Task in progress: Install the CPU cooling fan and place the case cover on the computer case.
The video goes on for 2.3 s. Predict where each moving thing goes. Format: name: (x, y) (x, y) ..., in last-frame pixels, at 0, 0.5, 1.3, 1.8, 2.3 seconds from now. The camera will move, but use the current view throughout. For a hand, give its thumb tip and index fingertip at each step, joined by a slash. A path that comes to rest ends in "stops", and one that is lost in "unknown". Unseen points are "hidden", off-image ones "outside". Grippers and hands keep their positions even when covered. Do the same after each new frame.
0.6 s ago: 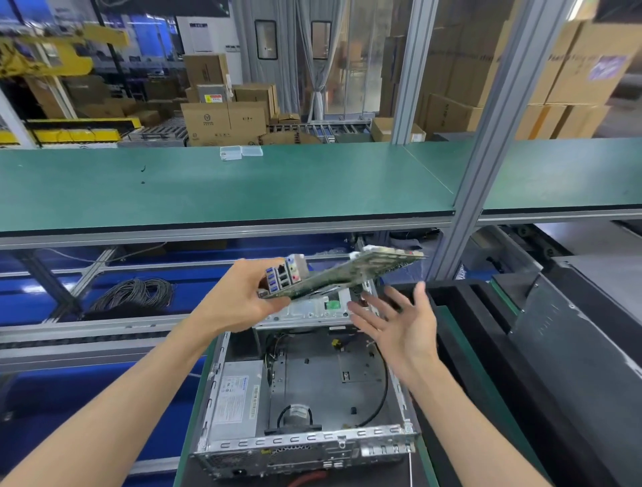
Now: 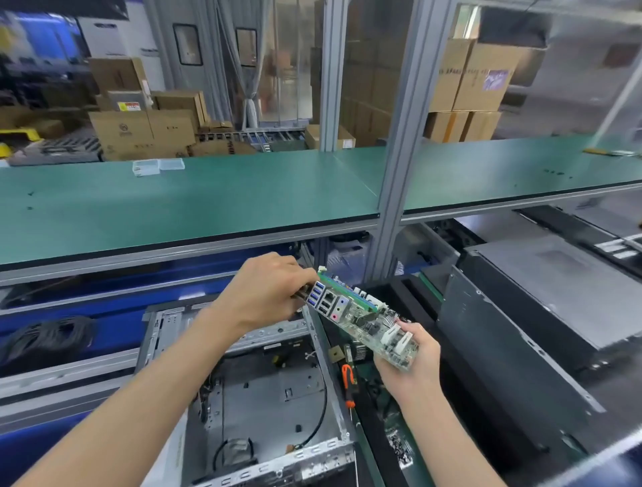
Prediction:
green computer motherboard: (359, 317) (435, 342) (441, 366) (422, 371) (421, 371)
left hand: (299, 298)/(312, 284) (394, 302)/(394, 307) (423, 332)/(417, 331) (384, 334)/(400, 339) (386, 335)/(401, 339)
right hand: (392, 323)/(396, 322) (452, 364)/(443, 362) (457, 393)/(456, 406) (447, 390)/(448, 407) (446, 379)/(446, 390)

